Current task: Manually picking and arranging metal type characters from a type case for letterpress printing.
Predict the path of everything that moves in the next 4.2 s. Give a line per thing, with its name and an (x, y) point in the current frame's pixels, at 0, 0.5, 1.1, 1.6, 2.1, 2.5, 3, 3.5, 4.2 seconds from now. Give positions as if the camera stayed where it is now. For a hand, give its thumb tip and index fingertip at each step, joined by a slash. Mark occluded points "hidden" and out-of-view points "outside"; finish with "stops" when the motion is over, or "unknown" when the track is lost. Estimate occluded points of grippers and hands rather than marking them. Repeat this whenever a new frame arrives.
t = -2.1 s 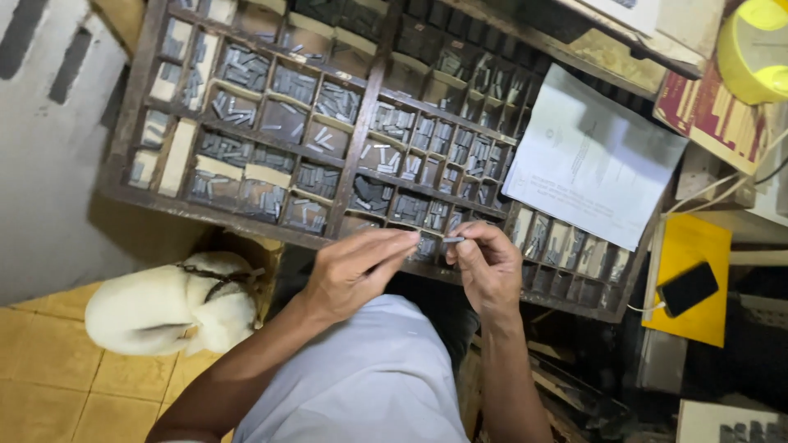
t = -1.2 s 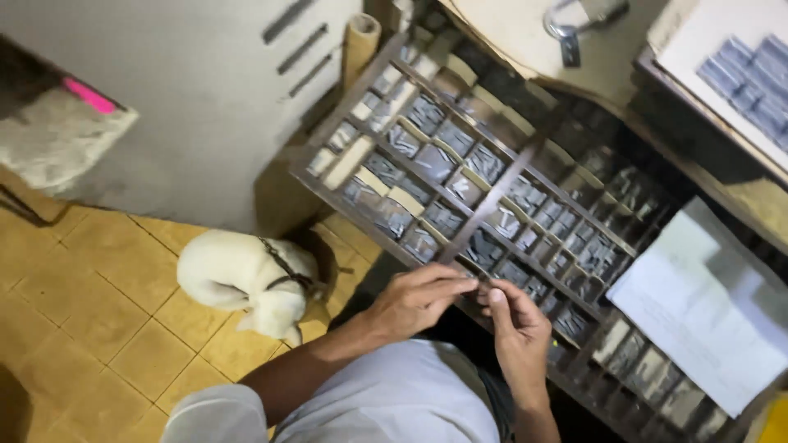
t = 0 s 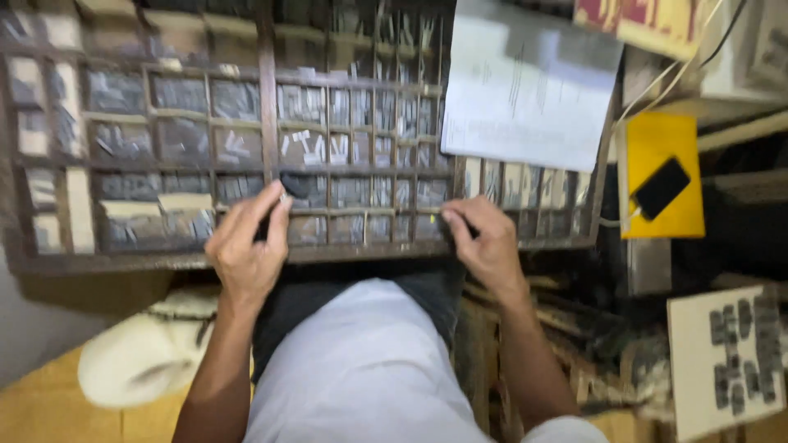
small row of metal type pieces: (283, 194) (284, 197) (291, 198) (290, 199) (385, 224) (392, 239) (388, 238) outside outside
left hand: (284, 197)/(281, 185) (285, 210)/(286, 193) (290, 200)/(288, 190) (292, 200)/(288, 192) (367, 250)/(392, 225) (387, 262)/(405, 231) (369, 262)/(391, 235) (321, 215)/(291, 174) (297, 215)/(279, 182)
right hand: (443, 215)/(441, 208) outside outside unknown

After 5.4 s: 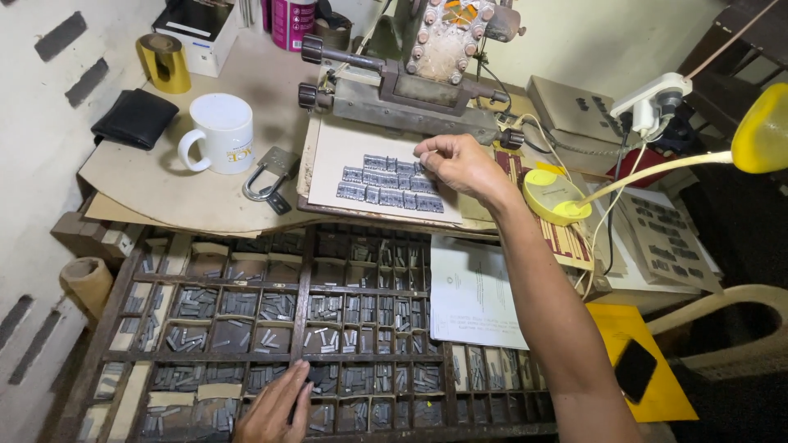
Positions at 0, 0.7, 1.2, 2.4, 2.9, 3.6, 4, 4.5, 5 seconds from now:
small row of metal type pieces: hidden hidden hidden hidden hidden (401, 286) (409, 299) (376, 378) (343, 401)
left hand: (310, 390)/(308, 364) (312, 392)/(310, 365) (313, 383)/(315, 369) (305, 387)/(314, 383) (301, 397)/(312, 384) (304, 397)/(315, 388) (314, 391)/(325, 382) (366, 396)/(377, 377) (329, 416)/(344, 396)
right hand: (423, 157)/(414, 158) (466, 185)/(462, 175) (447, 354)/(443, 349) (360, 362)/(356, 356) (425, 305)/(421, 313) (400, 287)/(396, 285) (412, 298)/(410, 299) (371, 380)/(369, 383) (349, 404)/(346, 404)

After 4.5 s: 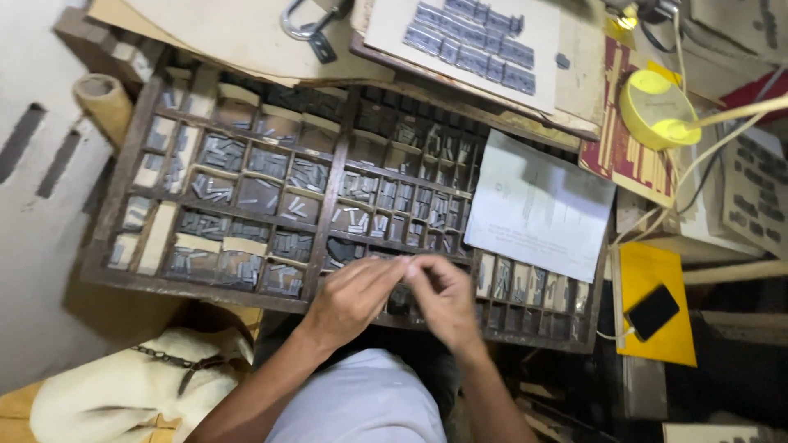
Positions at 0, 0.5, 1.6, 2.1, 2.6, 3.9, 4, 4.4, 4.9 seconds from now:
small row of metal type pieces: (408, 263) (369, 278) (324, 257) (358, 267) (404, 282) (249, 238) (248, 238) (235, 233) (277, 233)
left hand: (394, 278)/(409, 263) (354, 288)/(372, 273) (316, 257)/(325, 252) (348, 276)/(357, 262) (396, 298)/(408, 273) (245, 246)/(253, 235) (242, 246)/(253, 235) (243, 244)/(243, 233) (275, 240)/(273, 223)
right hand: (401, 265)/(399, 267) (374, 281)/(371, 281) (382, 223)/(378, 221) (418, 288)/(414, 281) (406, 290)/(407, 291) (236, 120)/(236, 127) (240, 116)/(243, 123) (273, 169)/(268, 169) (306, 227)/(302, 212)

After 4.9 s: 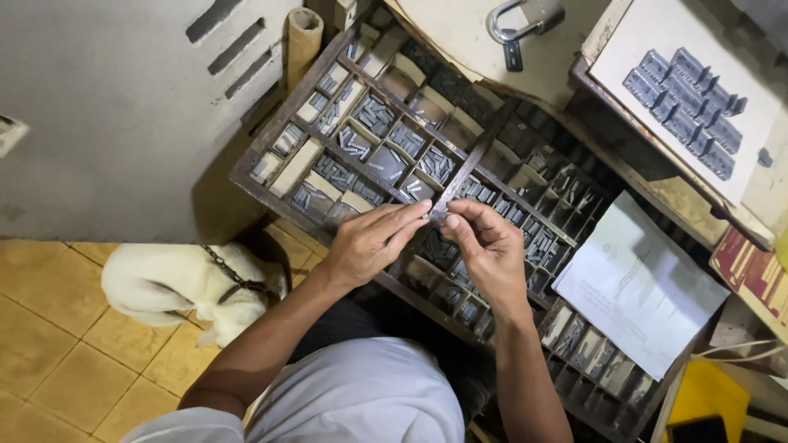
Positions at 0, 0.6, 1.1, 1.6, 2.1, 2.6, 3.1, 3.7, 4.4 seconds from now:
small row of metal type pieces: (430, 214) (405, 242) (368, 220) (369, 213) (398, 223) (399, 221) (365, 183) (360, 179) (427, 234)
left hand: (423, 219)/(433, 205) (386, 251)/(403, 239) (359, 228)/(373, 218) (366, 225)/(371, 212) (395, 229)/(402, 212) (382, 226)/(400, 212) (358, 191)/(372, 186) (357, 188)/(366, 177) (421, 237)/(432, 237)
right hand: (447, 218)/(447, 202) (405, 241)/(398, 247) (406, 173)/(403, 184) (400, 180)/(399, 171) (427, 217)/(427, 211) (404, 228)/(407, 208) (393, 90)/(388, 88) (409, 99)/(408, 105) (457, 231)/(456, 220)

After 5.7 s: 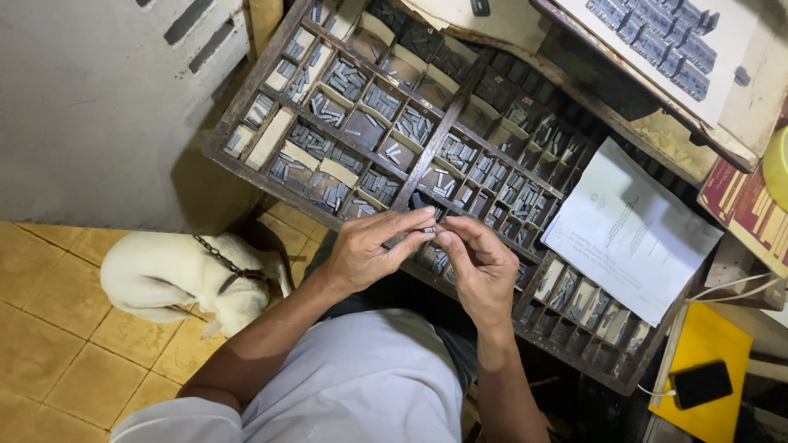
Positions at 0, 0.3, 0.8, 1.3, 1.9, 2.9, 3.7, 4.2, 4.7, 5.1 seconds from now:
small row of metal type pieces: (432, 229) (431, 230) (430, 233) (429, 232) (431, 233) (754, 17) (703, 20) stops
left hand: (429, 231)/(435, 211) (430, 231)/(436, 211) (427, 233)/(433, 211) (425, 233)/(433, 211) (427, 234)/(438, 214) (426, 224)/(438, 184) (474, 118)/(489, 87) (497, 121)/(514, 86) (498, 228)/(511, 207) (228, 192)/(192, 198)
right hand: (442, 232)/(446, 216) (441, 238)/(442, 230) (434, 239)/(434, 234) (433, 239)/(433, 233) (435, 239)/(434, 234) (777, 22)/(770, 22) (735, 11)/(713, 4) (780, 69)/(766, 54) (738, 140)/(739, 139) (515, 372)/(507, 362)

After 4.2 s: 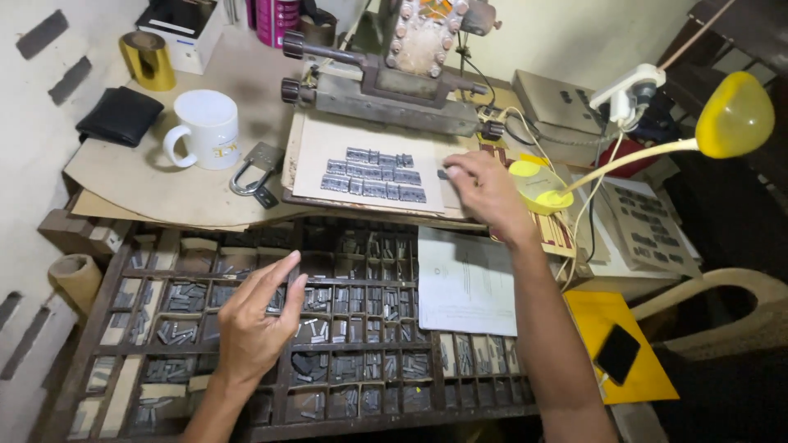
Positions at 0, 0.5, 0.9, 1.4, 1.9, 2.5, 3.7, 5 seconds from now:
wooden type case drawer: (316, 305) (316, 305) (316, 305) (317, 306) (321, 266) (314, 251) stops
white printed paper sheet: (468, 282) (468, 282) (468, 282) (468, 282) (467, 244) hidden (483, 260) (476, 266)
red book cover with gold lettering: hidden hidden hidden hidden (330, 310) (330, 310) (330, 310) (232, 352)
left hand: (305, 283)/(299, 259) (359, 354)/(358, 332) outside (145, 402)/(161, 364) (172, 286)/(175, 266) (185, 289)/(185, 283) (417, 261)/(418, 251) (177, 414)/(169, 390)
right hand: (453, 170)/(445, 163) (456, 218)/(462, 213) outside (543, 386)/(532, 374) (530, 304)/(524, 298) (431, 321)/(424, 318) (470, 282)/(465, 268) (337, 378)/(338, 354)

